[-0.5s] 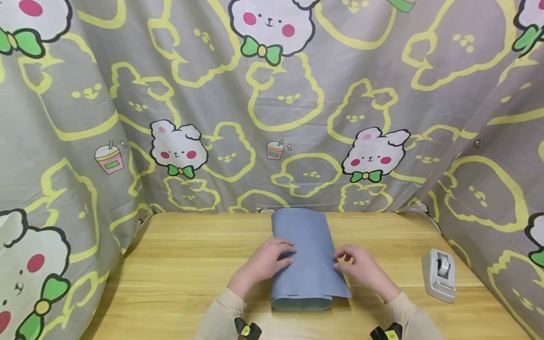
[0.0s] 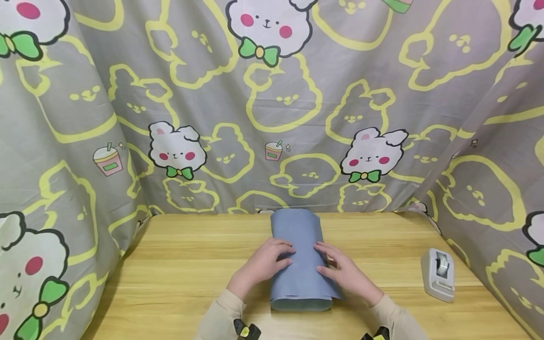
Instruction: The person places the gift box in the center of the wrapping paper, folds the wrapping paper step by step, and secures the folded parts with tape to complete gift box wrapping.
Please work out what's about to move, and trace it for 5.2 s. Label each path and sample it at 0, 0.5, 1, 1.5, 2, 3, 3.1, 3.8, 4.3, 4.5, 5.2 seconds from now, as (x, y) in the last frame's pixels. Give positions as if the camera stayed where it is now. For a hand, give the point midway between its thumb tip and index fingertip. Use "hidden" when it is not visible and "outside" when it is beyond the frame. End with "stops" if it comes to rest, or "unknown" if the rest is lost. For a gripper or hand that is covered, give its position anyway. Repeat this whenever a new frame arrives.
left hand: (294, 258) (294, 258) (294, 258) (293, 258) (293, 258) (292, 257) (293, 258) (283, 247) (281, 265) (282, 275) (289, 269)
right hand: (316, 258) (318, 254) (318, 255) (317, 256) (318, 255) (319, 252) (319, 253) (320, 255) (320, 258) (321, 269) (307, 270)

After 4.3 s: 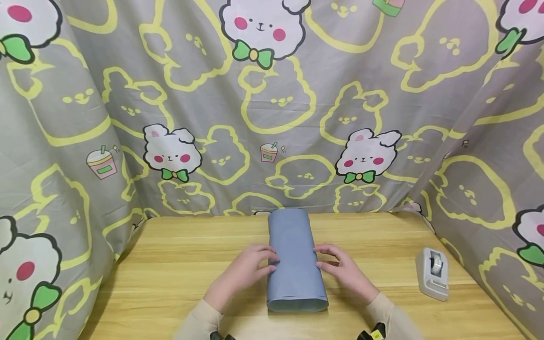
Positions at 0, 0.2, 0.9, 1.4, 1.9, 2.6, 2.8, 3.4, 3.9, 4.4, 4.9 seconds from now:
left hand: (277, 267) (278, 276) (284, 270) (285, 269) (289, 267) (288, 266) stops
right hand: (316, 258) (317, 269) (302, 271) (301, 270) (299, 267) (302, 266) stops

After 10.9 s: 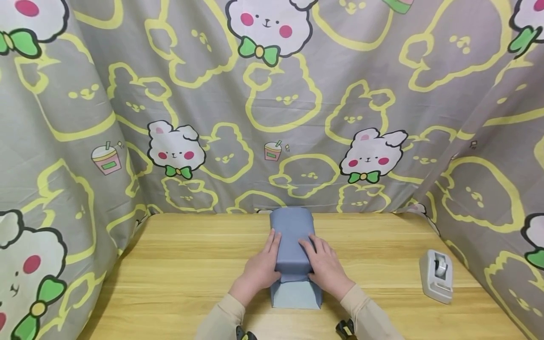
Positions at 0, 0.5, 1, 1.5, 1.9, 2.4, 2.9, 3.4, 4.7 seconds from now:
left hand: (279, 255) (280, 255) (280, 255) (278, 255) (272, 278) (272, 279) (271, 278) (272, 283) (273, 284)

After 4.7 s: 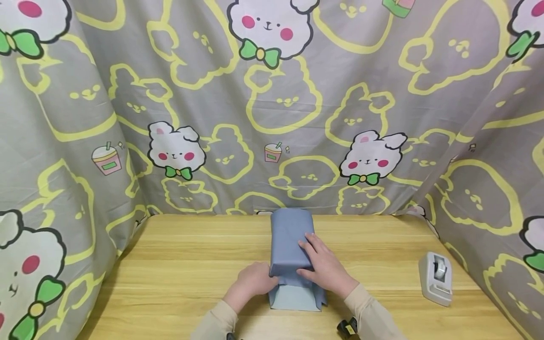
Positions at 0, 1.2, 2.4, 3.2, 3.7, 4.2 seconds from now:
left hand: (272, 286) (287, 261) stops
right hand: (299, 259) (303, 262) (317, 286) (315, 290) stops

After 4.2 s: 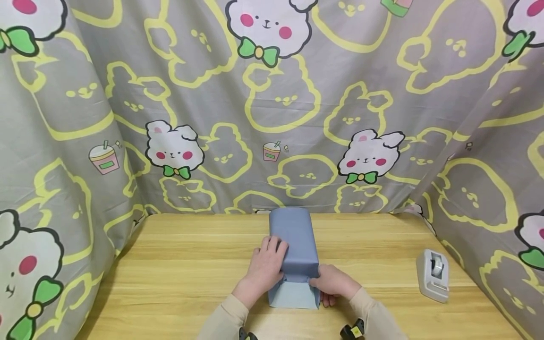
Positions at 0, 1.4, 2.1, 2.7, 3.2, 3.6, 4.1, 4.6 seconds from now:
right hand: (312, 288) (316, 282) (316, 287) (308, 284) (301, 258) stops

